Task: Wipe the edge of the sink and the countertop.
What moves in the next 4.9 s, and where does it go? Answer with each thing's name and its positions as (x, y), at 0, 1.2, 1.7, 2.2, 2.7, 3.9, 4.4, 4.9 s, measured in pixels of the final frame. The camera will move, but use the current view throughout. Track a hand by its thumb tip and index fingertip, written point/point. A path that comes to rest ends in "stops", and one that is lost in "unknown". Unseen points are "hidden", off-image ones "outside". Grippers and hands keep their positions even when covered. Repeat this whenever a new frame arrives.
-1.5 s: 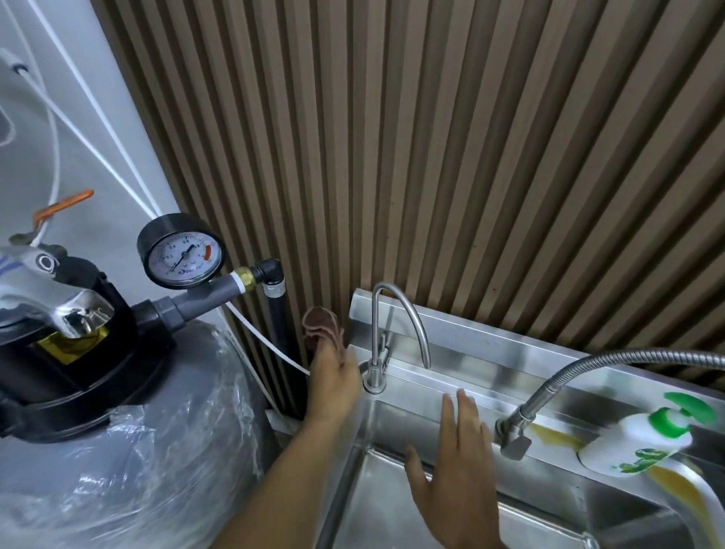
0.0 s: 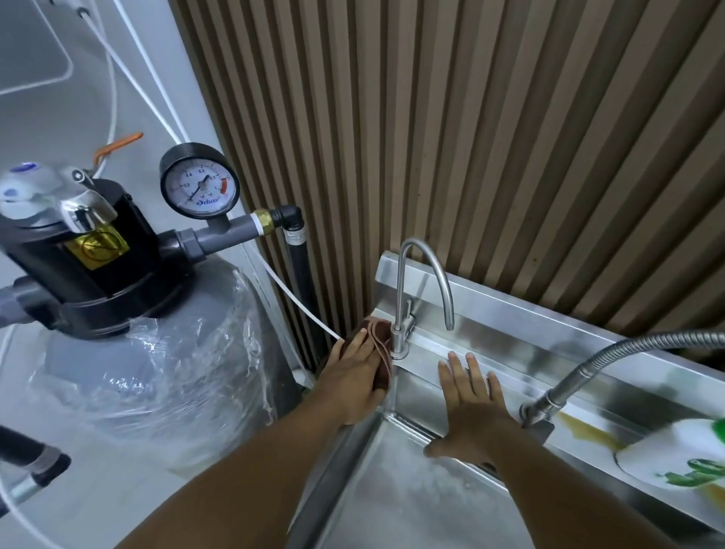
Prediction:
brown cleaning cloth: (372, 349) (361, 360) (355, 372) (325, 417) (355, 373) (342, 402) (356, 380) (356, 410)
left hand: (383, 386)/(385, 342) (410, 416)/(387, 352) (404, 429)/(382, 361) (376, 495)/(354, 405) (403, 426)/(380, 359) (359, 428)/(364, 382) (372, 433)/(386, 400) (361, 404)/(364, 403)

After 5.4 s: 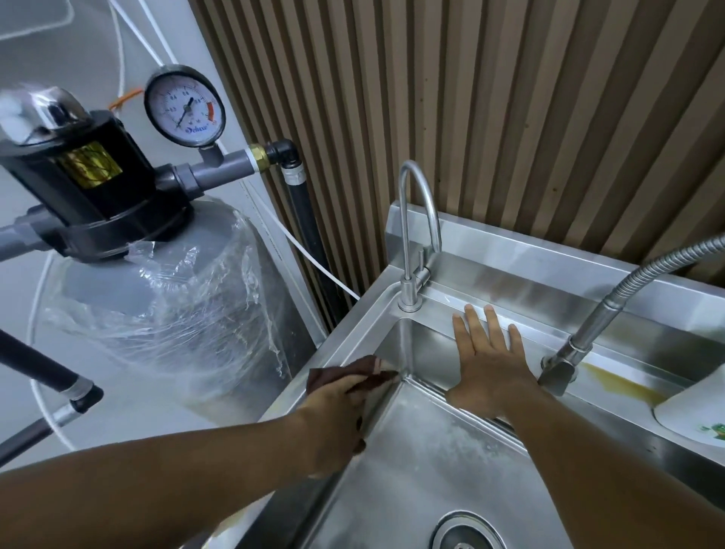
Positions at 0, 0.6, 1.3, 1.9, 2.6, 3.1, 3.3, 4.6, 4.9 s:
brown cleaning cloth: (349, 379) (356, 347) (343, 371) (318, 388) (313, 395) (270, 465) (269, 465) (285, 457) (283, 460)
left hand: (355, 410)/(364, 383) (377, 373)/(365, 327) (356, 372)/(346, 349) (326, 436)/(324, 377) (327, 431)/(327, 368) (259, 540)/(272, 458) (264, 533)/(275, 448) (293, 505)/(299, 408) (281, 498)/(298, 414)
right hand: (448, 385)/(456, 311) (448, 388)/(456, 313) (446, 388)/(457, 313) (463, 383)/(457, 316) (416, 430)/(419, 364) (339, 500)/(313, 416) (336, 512)/(313, 419) (315, 525)/(312, 422) (324, 526)/(313, 422)

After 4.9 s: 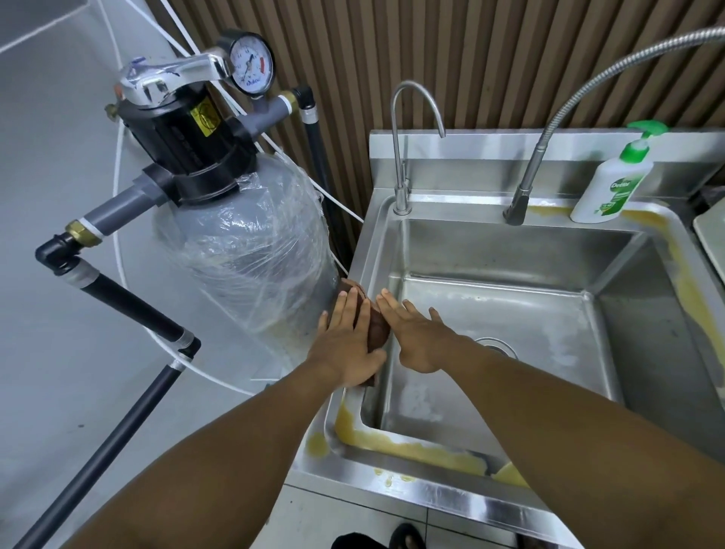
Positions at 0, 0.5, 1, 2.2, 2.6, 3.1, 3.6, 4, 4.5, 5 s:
brown cleaning cloth: (369, 326) (348, 376) (338, 418) (333, 428) (365, 438) (397, 447) (396, 449) (358, 442) (352, 409) (359, 331)
left hand: (380, 346)/(366, 296) (355, 400)/(360, 355) (344, 454)/(359, 403) (381, 467)/(368, 401) (410, 472)/(405, 409) (431, 436)/(413, 466) (414, 494)/(422, 431) (382, 469)/(380, 419) (370, 426)/(376, 376) (386, 357)/(387, 329)
right hand: (414, 350)/(379, 296) (406, 386)/(372, 331) (384, 443)/(358, 401) (390, 459)/(369, 413) (426, 454)/(418, 435) (451, 454)/(441, 447) (472, 479)/(468, 460) (424, 524)/(437, 425) (374, 498)/(410, 405) (373, 497)/(416, 404)

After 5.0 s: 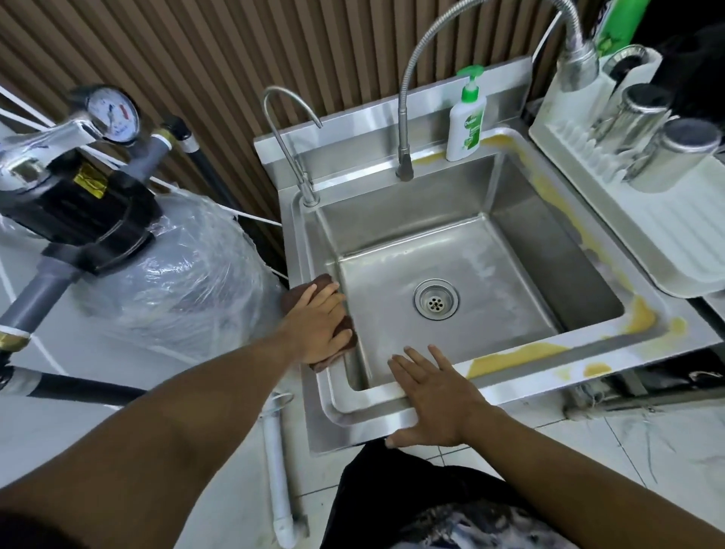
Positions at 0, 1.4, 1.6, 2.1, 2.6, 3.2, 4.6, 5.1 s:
brown cleaning cloth: (319, 319) (337, 345) (336, 332) (338, 373) (341, 383) (358, 409) (439, 403) (446, 404)
left hand: (351, 329)/(343, 307) (358, 364)/(326, 361) (349, 360)/(316, 364) (362, 379)/(336, 390) (369, 413)/(366, 380) (391, 391)/(365, 372) (427, 404)/(411, 365) (447, 403)/(427, 359)
right hand: (386, 439)/(390, 354) (387, 436)/(396, 349) (388, 436)/(396, 350) (387, 437)/(395, 352) (390, 439)/(394, 354) (409, 437)/(403, 352) (451, 391)/(441, 360) (454, 406)/(444, 374)

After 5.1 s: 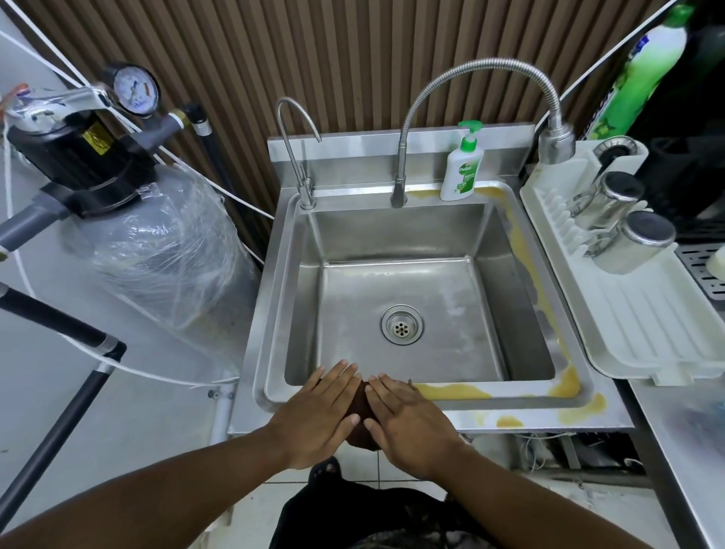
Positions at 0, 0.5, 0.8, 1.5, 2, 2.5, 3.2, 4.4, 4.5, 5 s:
brown cleaning cloth: (362, 417) (403, 417) (428, 417) (475, 415) (457, 405) (400, 405) (351, 406) (486, 406) (492, 409) (525, 411)
left hand: (359, 414)/(359, 371) (397, 414)/(393, 374) (423, 413)/(414, 374) (472, 411)/(463, 368) (437, 420)/(435, 372) (375, 425)/(378, 374) (338, 446)/(335, 373) (469, 456)/(468, 370) (474, 456)/(474, 371) (495, 462)/(505, 372)
right hand: (369, 420)/(373, 390) (412, 420)/(412, 390) (437, 420)/(435, 389) (488, 411)/(482, 389) (438, 424)/(451, 390) (378, 462)/(394, 395) (332, 464)/(349, 398) (464, 467)/(483, 404) (467, 468)/(491, 408) (503, 491)/(521, 414)

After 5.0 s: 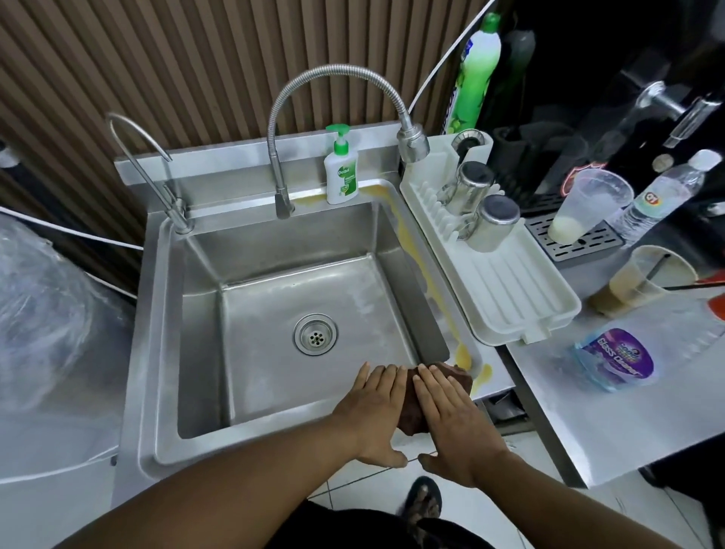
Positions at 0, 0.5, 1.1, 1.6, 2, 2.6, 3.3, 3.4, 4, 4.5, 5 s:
brown cleaning cloth: (428, 396) (453, 380) (415, 393) (414, 392) (378, 402) (323, 406) (292, 412) (276, 416) (265, 419) (235, 438) (305, 411)
left hand: (408, 453)/(406, 365) (450, 435)/(421, 353) (317, 377)/(301, 356) (273, 382)/(262, 372) (255, 387)/(245, 378) (248, 386)/(238, 368) (176, 412)/(159, 386) (173, 412)/(160, 387) (168, 414)/(167, 385) stops
right hand: (419, 479)/(428, 399) (439, 416)/(443, 359) (374, 399)/(401, 392) (380, 403)/(397, 374) (334, 412)/(350, 399) (277, 400)/(302, 419) (270, 409)/(281, 427) (252, 414)/(264, 431) (243, 408)/(253, 425) (225, 431)/(222, 437) (257, 417)/(267, 418)

